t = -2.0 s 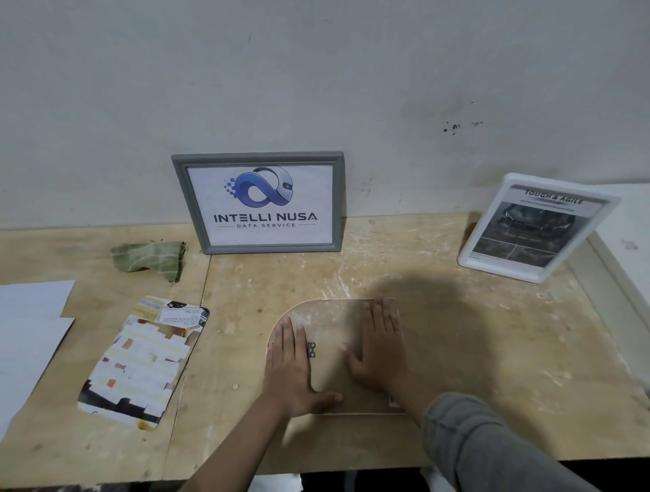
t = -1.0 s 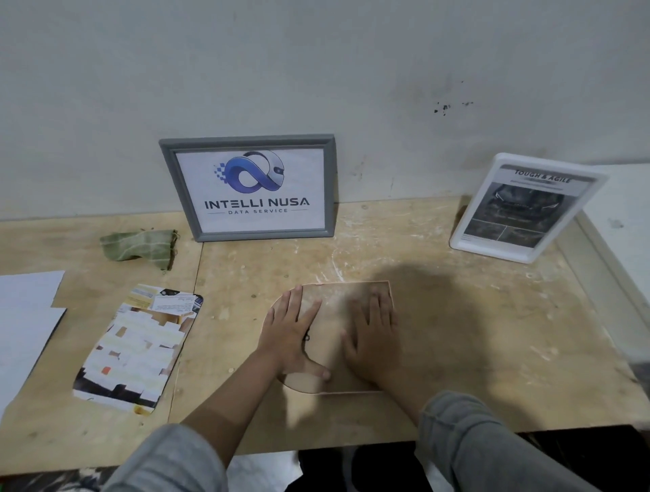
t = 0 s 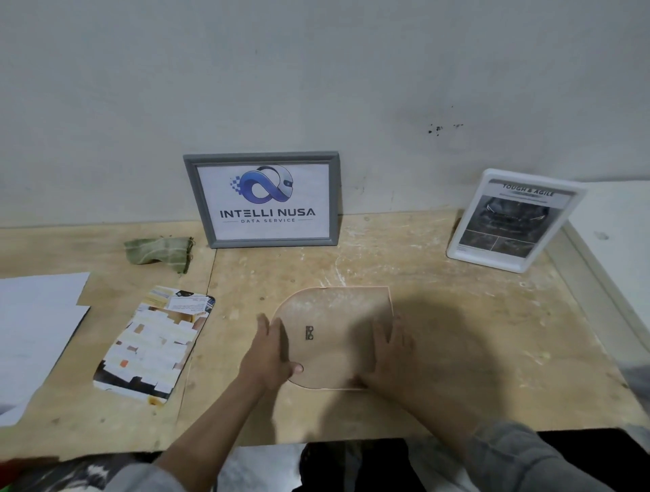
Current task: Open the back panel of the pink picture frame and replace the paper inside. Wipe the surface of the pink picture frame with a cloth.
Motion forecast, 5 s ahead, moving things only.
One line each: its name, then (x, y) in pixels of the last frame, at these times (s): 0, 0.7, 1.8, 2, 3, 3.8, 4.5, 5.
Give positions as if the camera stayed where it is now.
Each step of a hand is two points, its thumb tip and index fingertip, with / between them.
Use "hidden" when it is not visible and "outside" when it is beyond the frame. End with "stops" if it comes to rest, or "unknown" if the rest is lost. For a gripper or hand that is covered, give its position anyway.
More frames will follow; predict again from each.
pink arched picture frame: (333, 338) (350, 312) (206, 296) (123, 310) (51, 290) (179, 231) (259, 213) (296, 213)
green cloth: (160, 252) (160, 252) (160, 252) (160, 252) (41, 216) (242, 272) (308, 254) (284, 160)
left hand: (300, 371)/(278, 321) (293, 300)/(288, 302) (142, 324)/(159, 324) (49, 341)/(71, 344) outside (106, 247)/(121, 267) (197, 228)/(212, 241) (231, 210)/(244, 229)
right hand: (344, 382)/(377, 342) (376, 350)/(374, 313) (247, 251)/(240, 266) (178, 264)/(181, 278) (92, 221)/(38, 203) (265, 262)/(235, 265) (341, 259)/(304, 252) (341, 188)/(293, 155)

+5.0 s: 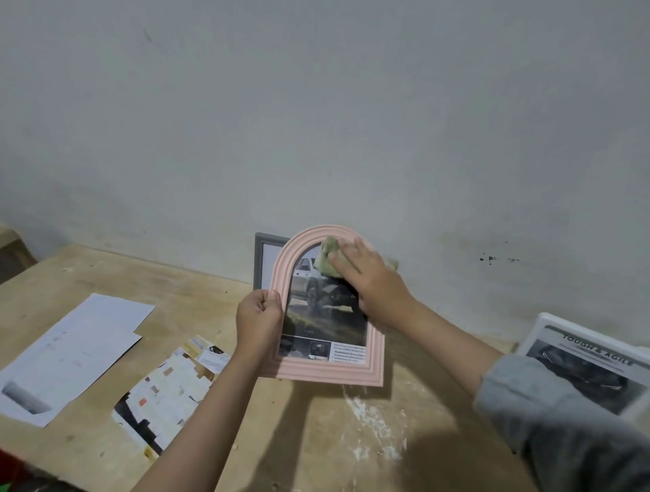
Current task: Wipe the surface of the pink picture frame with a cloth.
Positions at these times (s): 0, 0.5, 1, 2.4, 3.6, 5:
pink arched picture frame: (325, 308) (311, 297) (313, 292) (305, 298) (309, 332) (279, 301)
green cloth: (328, 259) (324, 332) (315, 341) (295, 326) (314, 239) (337, 322)
left hand: (271, 292)/(275, 311) (256, 287)/(260, 306) (255, 290)/(262, 306) (244, 304)/(252, 319) (251, 319)/(256, 339) (232, 314)/(241, 322)
right hand: (375, 294)/(337, 256) (353, 325)/(315, 308) (346, 367)/(303, 340) (311, 342)/(278, 321) (349, 285)/(314, 242) (354, 362)/(345, 309)

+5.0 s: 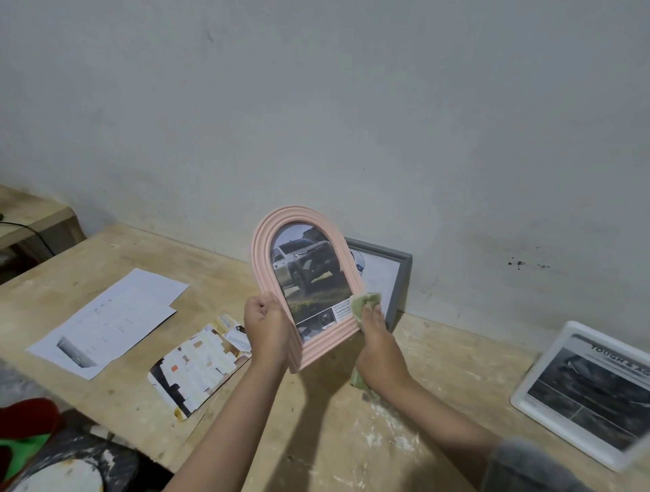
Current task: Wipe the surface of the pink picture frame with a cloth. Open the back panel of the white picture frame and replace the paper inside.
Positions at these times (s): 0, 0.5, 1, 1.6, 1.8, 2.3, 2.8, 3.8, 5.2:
pink arched picture frame: (309, 285) (315, 293) (341, 323) (300, 323) (269, 314) (145, 297) (122, 294) (426, 305) (460, 308)
green cloth: (364, 307) (333, 387) (298, 272) (261, 382) (242, 414) (241, 289) (233, 292) stops
left hand: (266, 292)/(273, 301) (272, 304)/(280, 315) (286, 307)/(289, 321) (248, 325)/(254, 333) (219, 316)/(225, 324) (90, 306)/(101, 310) (71, 302)/(82, 304) (398, 302)/(378, 271) (553, 355)/(527, 335)
right hand: (375, 352)/(370, 300) (334, 365)/(312, 351) (330, 305)/(304, 265) (302, 398)/(258, 377) (282, 402)/(245, 401) (239, 288)/(235, 285) (218, 308)/(217, 293) (447, 329)/(476, 306) (615, 436)/outside

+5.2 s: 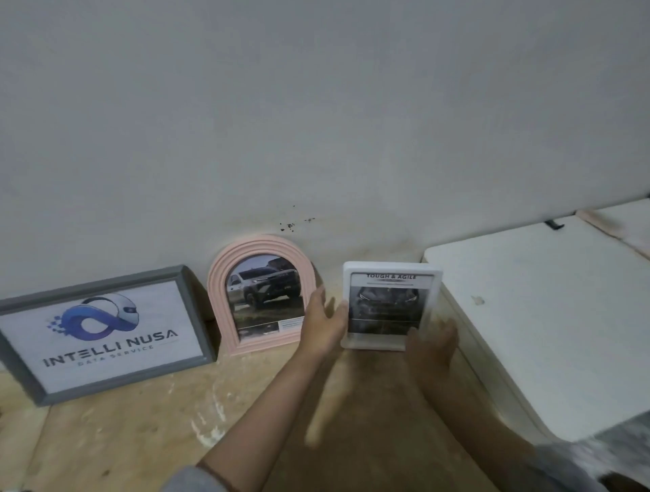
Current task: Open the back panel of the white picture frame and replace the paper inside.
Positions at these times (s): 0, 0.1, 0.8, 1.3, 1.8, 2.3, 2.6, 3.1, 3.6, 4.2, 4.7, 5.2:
white picture frame: (389, 306) (387, 306) (278, 387) outside outside outside outside outside outside outside outside outside
brown back panel with stand: hidden hidden (262, 412) outside outside outside outside outside outside outside outside (400, 487)
dark car brochure paper: (389, 305) (387, 305) hidden hidden hidden hidden hidden hidden hidden hidden outside outside
left hand: (346, 301)/(326, 288) (360, 294)/(341, 281) (222, 387)/(231, 368) outside outside outside outside outside outside (112, 491)/outside (242, 451)/(233, 438) (364, 484)/(341, 470)
right hand: (409, 332)/(443, 320) (406, 322)/(421, 311) (295, 462)/(296, 438) outside/(284, 489) outside outside outside outside outside/(273, 486) outside (334, 475)/(369, 438) outside/(431, 440)

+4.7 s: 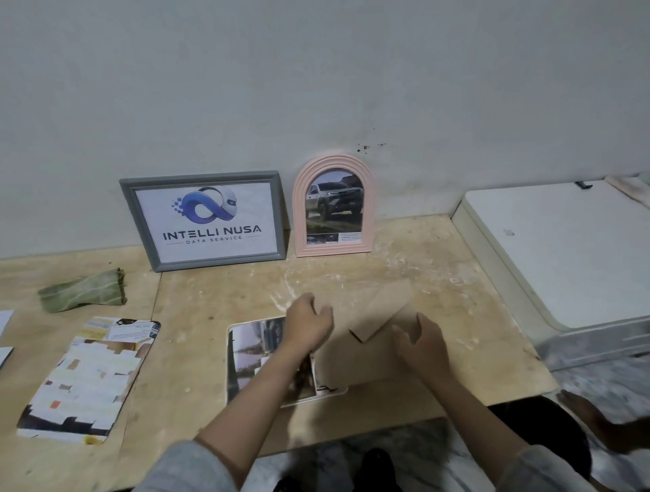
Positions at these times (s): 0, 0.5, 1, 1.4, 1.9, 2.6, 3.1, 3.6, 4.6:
white picture frame: (279, 362) (279, 362) (279, 362) (298, 361) (299, 362) (290, 363) stops
brown back panel with stand: (364, 334) (436, 347) (435, 341) stops
dark car brochure paper: (266, 357) (266, 357) (285, 365) (296, 364) (299, 365) (296, 355) (237, 333) (25, 399) outside
white patchwork printed paper: (89, 378) (89, 378) (89, 378) (89, 378) (89, 378) (89, 378) (89, 378) (89, 378) (78, 390)
left hand: (328, 303)/(315, 300) (410, 345)/(391, 338) (309, 339)/(297, 332) (270, 345)/(246, 336) (259, 342)/(239, 324) (245, 322)/(241, 323) (170, 344)/(155, 362) outside (7, 435)/(7, 439)
right hand: (394, 328)/(418, 313) (440, 355)/(461, 330) (371, 338)/(368, 319) (317, 338)/(335, 318) (312, 342)/(334, 313) (334, 319)/(340, 318) (264, 289)/(263, 289) (29, 344)/(16, 337) (107, 342)/(125, 326)

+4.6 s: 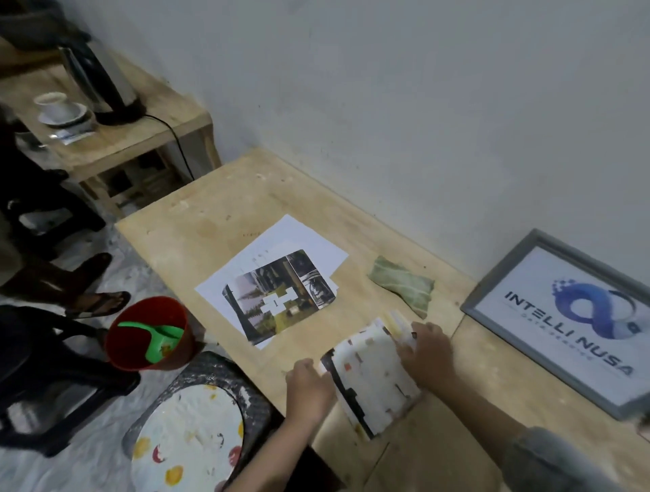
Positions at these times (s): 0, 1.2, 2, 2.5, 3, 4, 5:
white patchwork printed paper: (374, 375) (483, 440) outside outside outside outside hidden
left hand: (325, 369)/(315, 363) (411, 390)/(398, 382) outside/(548, 487) outside outside outside outside
right hand: (402, 346)/(414, 338) (512, 402)/(509, 394) outside outside outside outside outside

